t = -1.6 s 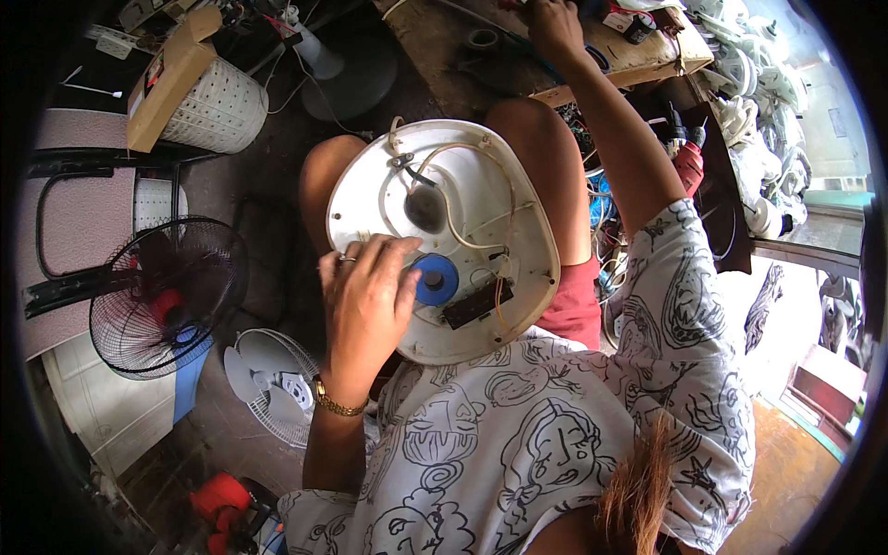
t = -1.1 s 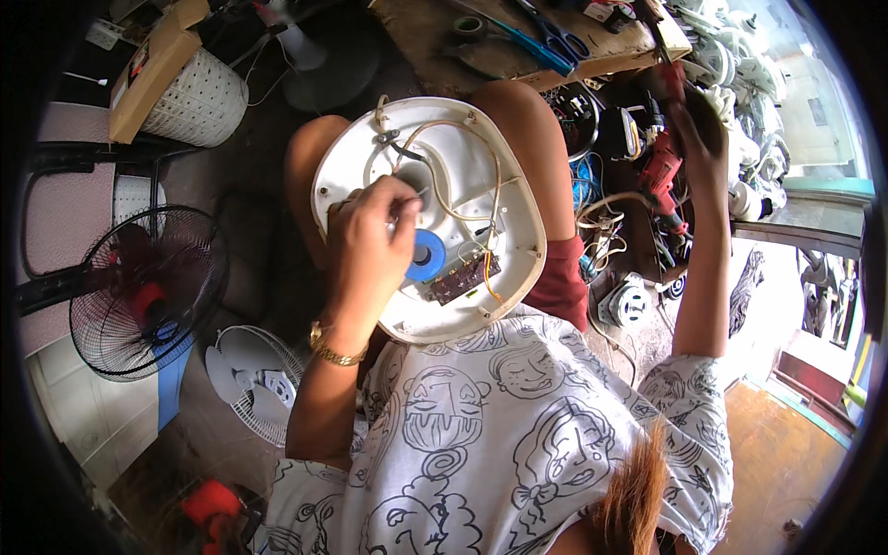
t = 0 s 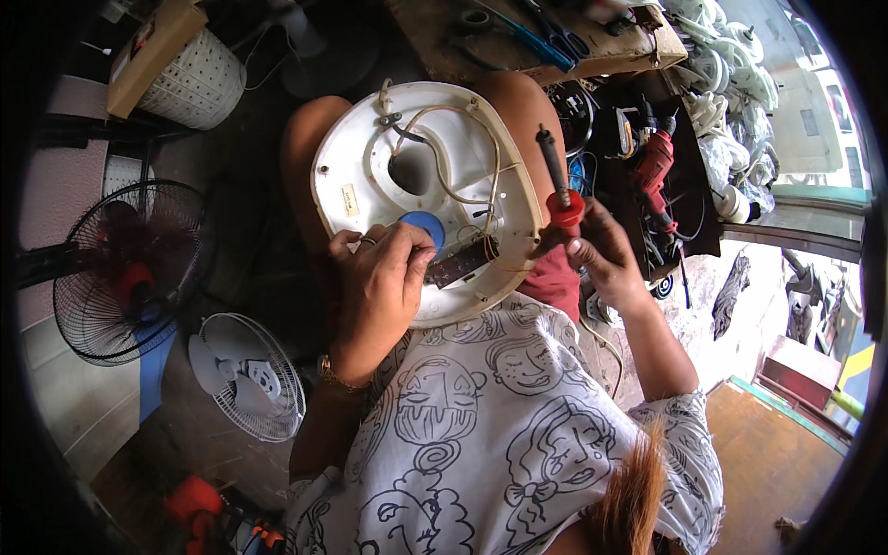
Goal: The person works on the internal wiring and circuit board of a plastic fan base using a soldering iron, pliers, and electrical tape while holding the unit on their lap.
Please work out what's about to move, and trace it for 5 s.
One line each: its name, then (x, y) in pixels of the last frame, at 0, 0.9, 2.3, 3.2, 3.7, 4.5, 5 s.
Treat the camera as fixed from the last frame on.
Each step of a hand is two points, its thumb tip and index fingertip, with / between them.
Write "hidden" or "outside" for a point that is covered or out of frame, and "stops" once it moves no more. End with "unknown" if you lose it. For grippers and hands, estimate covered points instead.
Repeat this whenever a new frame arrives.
red-handled soldering iron: (565, 208) (553, 236) stops
left hand: (432, 252)/(426, 248) (445, 263)/(443, 256) (449, 261)/(447, 257) stops
right hand: (563, 242)/(553, 217) (584, 247)/(569, 228) stops

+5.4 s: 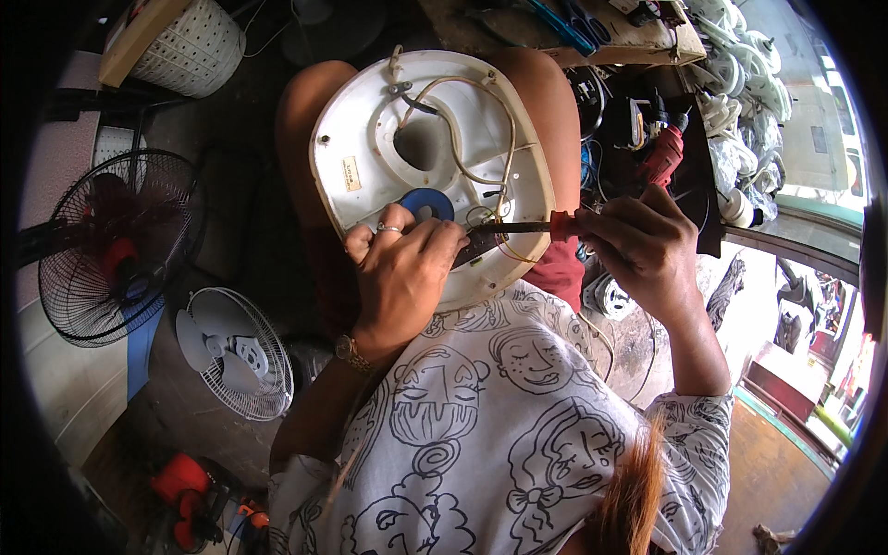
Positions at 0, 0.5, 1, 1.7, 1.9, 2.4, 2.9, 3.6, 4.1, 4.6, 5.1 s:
red-handled soldering iron: (562, 225) (561, 225) (560, 226) (571, 225) (634, 161) (622, 187) (638, 120) (626, 156) (611, 192) (550, 215) (547, 217)
left hand: (455, 247)/(456, 241) (456, 242)/(455, 238) (456, 236)/(448, 235) (429, 223)/(425, 216) (412, 213)/(411, 204) (426, 219)/(422, 216) (390, 183)/(392, 173) (401, 234)/(390, 206) (424, 239)/(420, 212) (426, 246)/(417, 208) (425, 249)/(418, 209)
right hand: (593, 239)/(580, 218) (593, 238)/(580, 218) (590, 240)/(582, 221) (601, 232)/(597, 213) (636, 192)/(630, 178) (633, 205)/(636, 185) (641, 146)/(627, 134) outside (644, 192)/(636, 173) (586, 225)/(573, 207) (587, 226)/(571, 209)

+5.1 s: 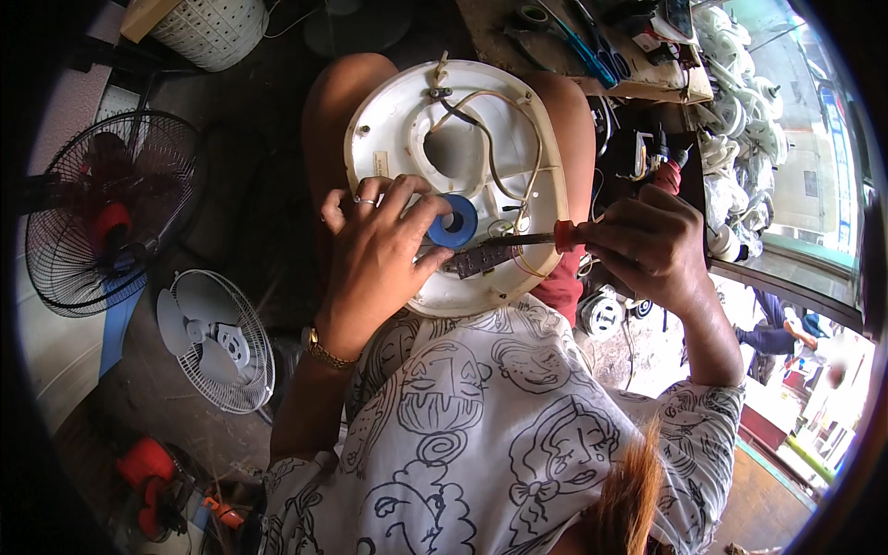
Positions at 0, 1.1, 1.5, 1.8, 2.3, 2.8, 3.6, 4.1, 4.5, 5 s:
red-handled soldering iron: (566, 236) (567, 236) (565, 245) (561, 246) (564, 244) (560, 242) (551, 220) (555, 221) (550, 218) (564, 215)
right hand: (600, 248)/(590, 230) (599, 257)/(588, 240) (604, 266)/(592, 245) (603, 269)/(586, 246) (599, 261)/(588, 239) (600, 266)/(588, 241) (583, 225)/(560, 213) (585, 230)/(568, 212) (578, 218)/(563, 211) (589, 222)/(577, 204)

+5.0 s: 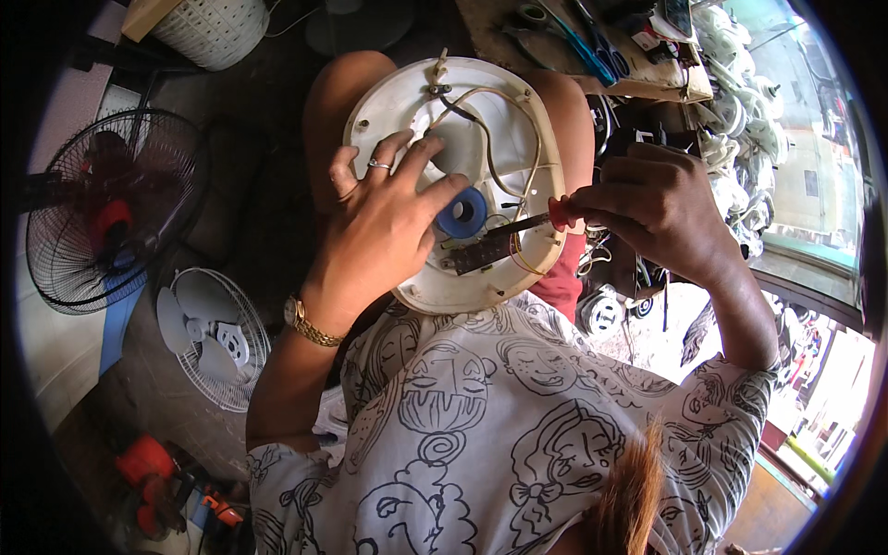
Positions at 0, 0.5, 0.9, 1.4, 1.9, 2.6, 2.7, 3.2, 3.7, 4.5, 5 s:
red-handled soldering iron: (562, 212) (550, 212) (550, 214) (551, 208) (552, 209) (549, 206) (548, 206) (550, 207) (540, 202) (613, 209) (614, 205)
blue spool of solder wire: (461, 211) (464, 213) (438, 183) (522, 7) (538, 25) (532, 40) stops
left hand: (421, 219)/(454, 184) (438, 235)/(475, 187) (425, 207)/(436, 152) (519, 29)/outside (528, 40)/(530, 9) (524, 53)/(536, 22) (522, 50)/(533, 19) (557, 110)/(565, 103) (556, 220)/(560, 188) (461, 213)/(464, 200) (557, 208)/(572, 162)
right hand: (587, 219)/(575, 201) (573, 214)/(561, 204) (580, 212)/(564, 200) (576, 209)/(568, 200) (583, 213)/(569, 195) (587, 208)/(561, 195) (589, 208)/(562, 195) (586, 204)/(567, 199) (587, 193)/(563, 183) (631, 222)/(636, 200) (653, 217)/(662, 185)

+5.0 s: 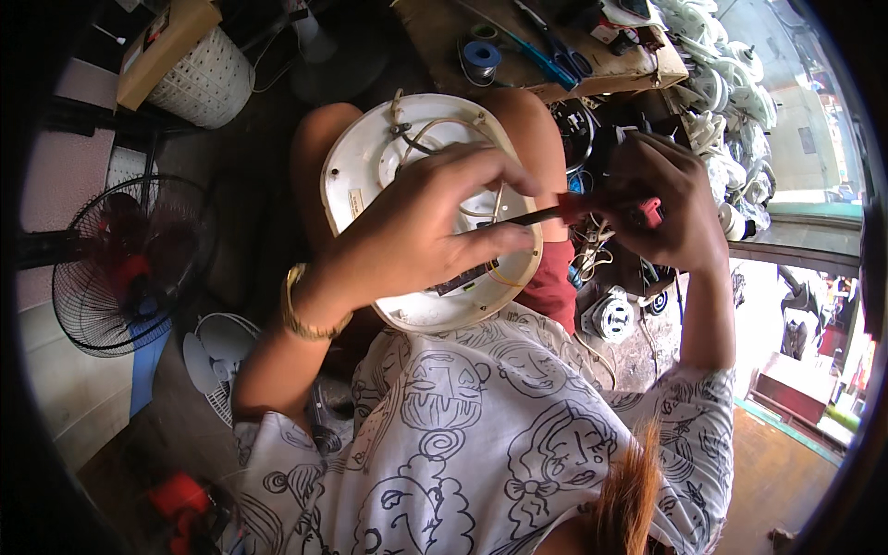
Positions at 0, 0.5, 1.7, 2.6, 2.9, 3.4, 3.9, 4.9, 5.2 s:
red-handled soldering iron: (572, 208) (490, 178) (483, 183) (477, 185) (473, 187) (471, 189) (466, 184) (460, 180) (457, 179)
dark-handled scissors: (563, 54) (563, 54) (584, 51) (570, 230) (555, 237) (546, 230) (555, 251) (556, 278) (555, 271)
left hand: (506, 223)/(513, 177) (506, 200)/(490, 174) (497, 209)/(482, 183) (489, 209)/(474, 187) (484, 211)/(465, 191) (482, 210)/(463, 191) (475, 202)/(460, 182) (471, 200)/(457, 181) (468, 197)/(453, 177)
right hand: (616, 212)/(616, 179) (560, 65)/(549, 26) (583, 63)/(583, 50) (622, 239)/(600, 213) (605, 236)/(582, 212) (596, 227)/(568, 202) (598, 264)/(575, 235) (593, 297)/(575, 272) (600, 289)/(578, 259)

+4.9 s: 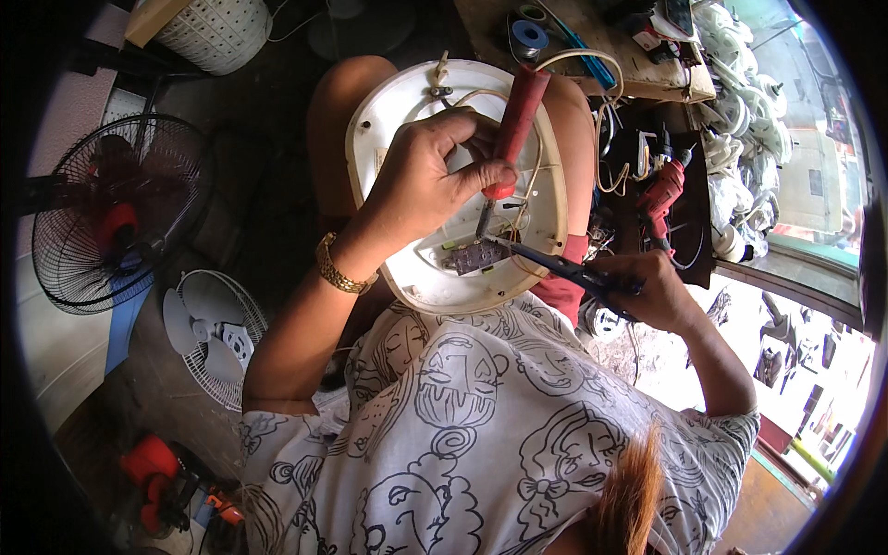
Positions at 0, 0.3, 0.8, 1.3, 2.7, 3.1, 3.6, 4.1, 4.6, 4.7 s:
red-handled soldering iron: (506, 157) (503, 155) (508, 158) (497, 157) (493, 154) (491, 150) (496, 144) (483, 139) (483, 134) (486, 132)
dark-handled scissors: (572, 272) (573, 265) (577, 254) (577, 264) (578, 243) (575, 241) (568, 271) (553, 277) (564, 269) (574, 265)
left hand: (516, 179)/(502, 158) (513, 176)/(498, 152) (513, 178)/(502, 156) (509, 179)/(496, 153) (503, 168)/(490, 152) (505, 167)/(490, 149) (503, 167)/(492, 135) (499, 157)/(484, 132) (497, 155)/(476, 136) (498, 153)/(477, 135)
right hand: (606, 296)/(592, 269) (615, 289)/(599, 256) (626, 272)/(606, 245) (626, 292)/(611, 258) (628, 261)/(611, 230) (625, 256)/(606, 228) (615, 303)/(601, 270) (598, 316)/(589, 278) (617, 300)/(603, 268) (625, 294)/(609, 261)

